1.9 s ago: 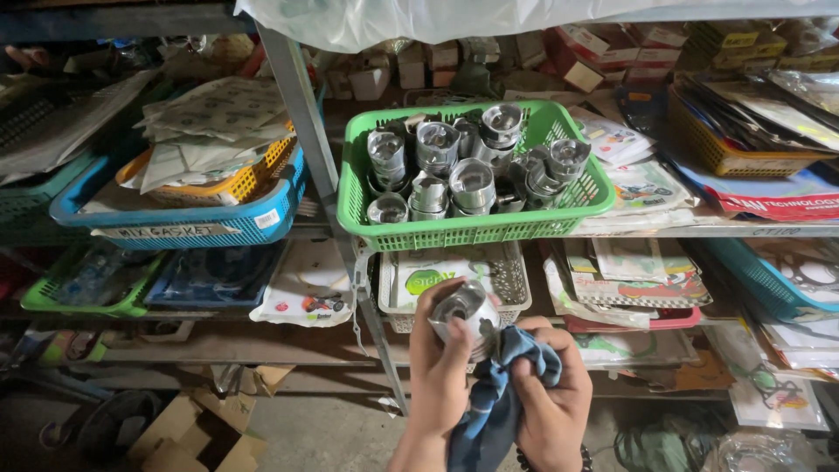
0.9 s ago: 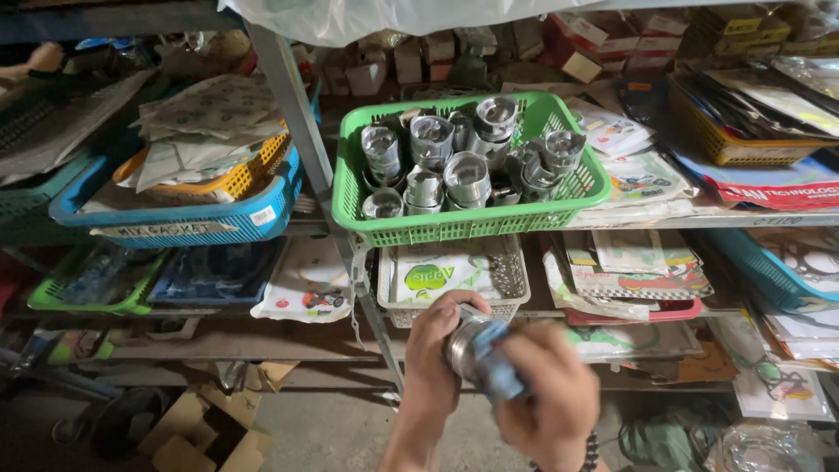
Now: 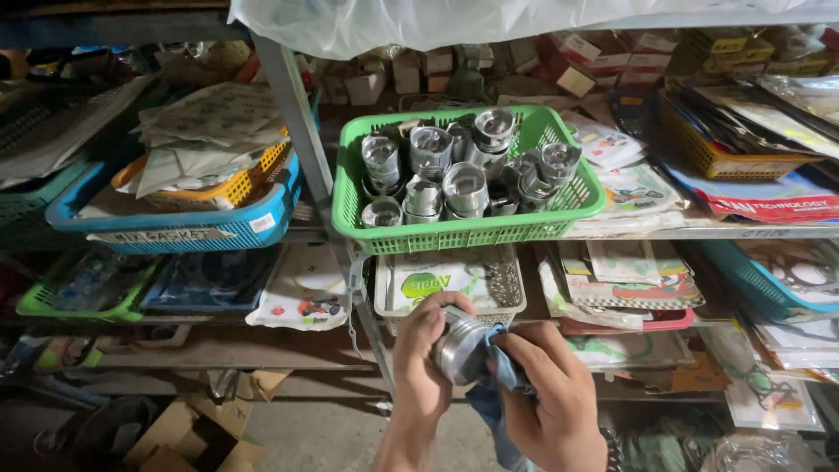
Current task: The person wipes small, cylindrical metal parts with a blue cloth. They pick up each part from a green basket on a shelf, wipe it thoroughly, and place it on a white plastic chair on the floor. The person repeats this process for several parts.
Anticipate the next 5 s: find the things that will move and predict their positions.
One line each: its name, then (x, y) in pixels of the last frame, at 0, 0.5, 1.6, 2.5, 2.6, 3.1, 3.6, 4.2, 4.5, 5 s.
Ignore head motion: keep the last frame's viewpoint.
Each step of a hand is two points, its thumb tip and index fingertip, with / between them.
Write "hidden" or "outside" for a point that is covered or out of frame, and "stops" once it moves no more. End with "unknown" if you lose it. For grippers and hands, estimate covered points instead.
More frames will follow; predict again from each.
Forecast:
blue cloth: (502, 387) (501, 388) (488, 403) (489, 401) (493, 392) (472, 400) (503, 403) (494, 421) (488, 402) (492, 399)
silver metal piston: (463, 346) (463, 345) (460, 346) (456, 313) (460, 312) (477, 322) (474, 339) (455, 333) (469, 323) (468, 309)
left hand: (438, 321)/(473, 314) (438, 323)/(473, 310) (434, 320)/(469, 314) (425, 288)/(459, 285) (432, 289)/(462, 284) (454, 306)/(484, 297) (456, 315)/(488, 308) (438, 313)/(457, 288) (447, 313)/(473, 302) (433, 296)/(467, 283)
right hand: (502, 379)/(492, 340) (512, 382)/(493, 336) (508, 387)/(478, 343) (477, 362)/(465, 341) (501, 351)/(477, 320) (462, 369)/(450, 358) (514, 348)/(498, 325) (480, 379)/(468, 364) (494, 343)/(508, 327) (482, 363)/(484, 342)

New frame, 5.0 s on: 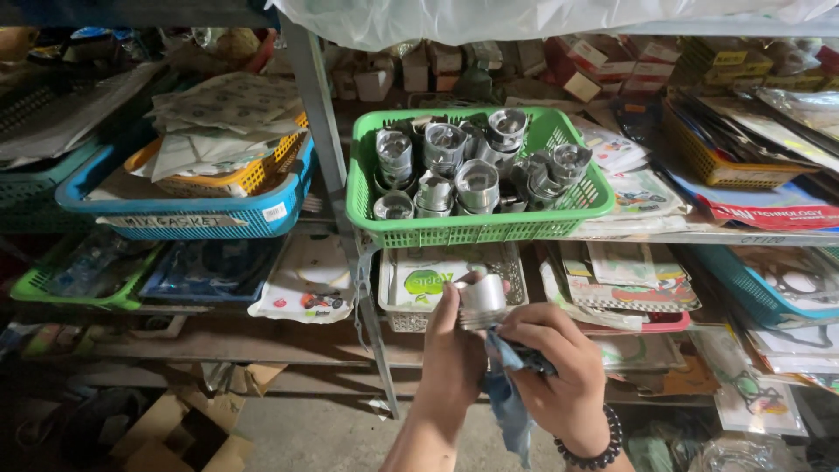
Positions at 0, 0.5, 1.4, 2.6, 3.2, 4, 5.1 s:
blue cloth: (507, 391) (503, 364) (516, 384) (525, 390) (524, 394) (560, 386) (554, 412)
silver metal piston: (481, 303) (477, 310) (486, 309) (499, 317) (491, 325) (511, 341) (509, 360)
left hand: (447, 288)/(480, 277) (464, 303)/(468, 294) (482, 302)/(481, 292) (454, 306)/(502, 293) (453, 306)/(499, 295) (473, 306)/(502, 328) (481, 315)/(499, 335)
right hand: (497, 355)/(500, 334) (522, 323)/(513, 294) (525, 355)/(503, 318) (536, 353)/(545, 328) (534, 364)/(528, 325) (535, 329)/(528, 309) (541, 352)/(518, 335)

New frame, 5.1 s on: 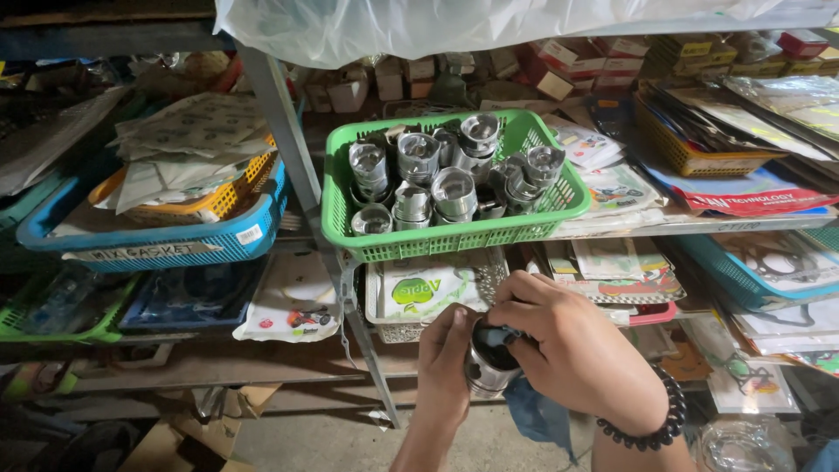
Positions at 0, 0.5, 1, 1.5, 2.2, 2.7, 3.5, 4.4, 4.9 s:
blue cloth: (535, 406) (548, 411) (486, 408) (494, 392) (492, 388) (500, 389) (544, 383) (510, 379) (509, 383)
silver metal piston: (492, 358) (489, 356) (452, 329) (462, 328) (458, 333) (480, 317) (495, 321) (492, 304) (496, 312)
left hand: (462, 316)/(481, 333) (458, 318)/(474, 334) (400, 322)/(439, 294) (407, 324)/(446, 295) (415, 320)/(442, 300) (452, 321)/(478, 288) (474, 320)/(488, 290) (491, 318)/(486, 264) (503, 326)/(490, 265)
right hand: (519, 348)/(496, 333) (539, 346)/(520, 324) (491, 373)/(493, 360) (502, 354)/(515, 337) (497, 361)/(507, 344) (511, 362)/(521, 343) (563, 343)/(564, 323) (520, 345)/(534, 327) (532, 370)/(530, 346)

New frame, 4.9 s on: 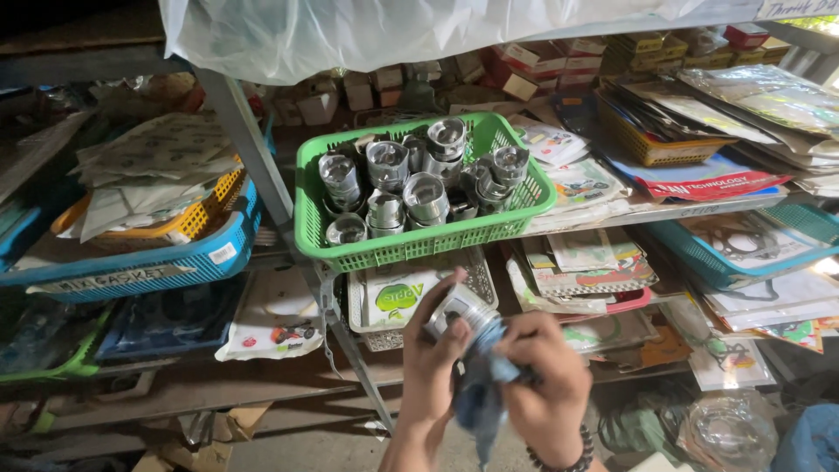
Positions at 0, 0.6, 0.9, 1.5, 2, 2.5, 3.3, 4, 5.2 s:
blue cloth: (482, 391) (477, 398) (481, 392) (490, 379) (522, 373) (502, 381) (515, 331) (511, 247) (524, 261)
silver metal piston: (465, 320) (471, 323) (469, 315) (461, 313) (479, 329) (475, 321) (478, 270) (459, 177) (472, 193)
left hand: (471, 334)/(458, 273) (459, 320)/(474, 297) (457, 314)/(465, 283) (439, 308)/(448, 299) (488, 338)/(469, 293) (492, 362)/(445, 285) (477, 291)/(466, 244) (423, 198)/(438, 157) (474, 206)/(472, 169)
right hand: (505, 376)/(501, 352) (485, 405)/(471, 380) (476, 383)/(485, 369) (478, 351)/(489, 353) (515, 326)/(514, 307) (511, 315)/(505, 306) (496, 293)/(492, 257) (479, 190)/(483, 173) (517, 203)/(522, 185)

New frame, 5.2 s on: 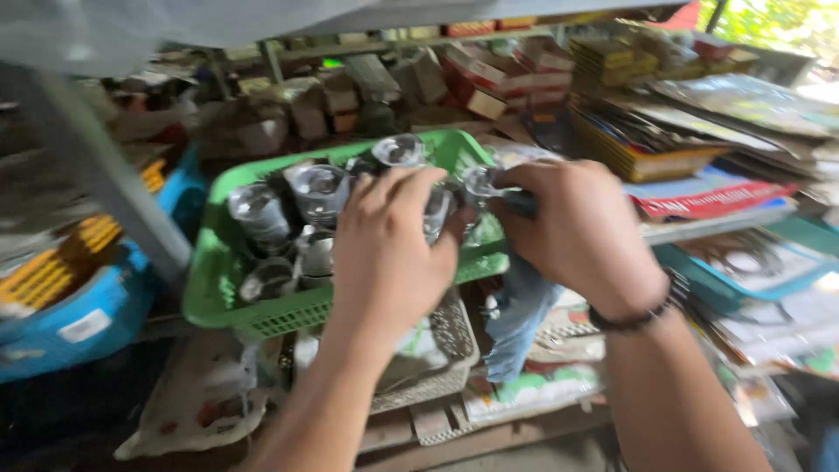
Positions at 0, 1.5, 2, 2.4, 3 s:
blue cloth: (520, 302) outside outside outside outside
left hand: (443, 226)/(436, 173) outside outside outside outside
right hand: (504, 220)/(508, 194) outside outside outside outside

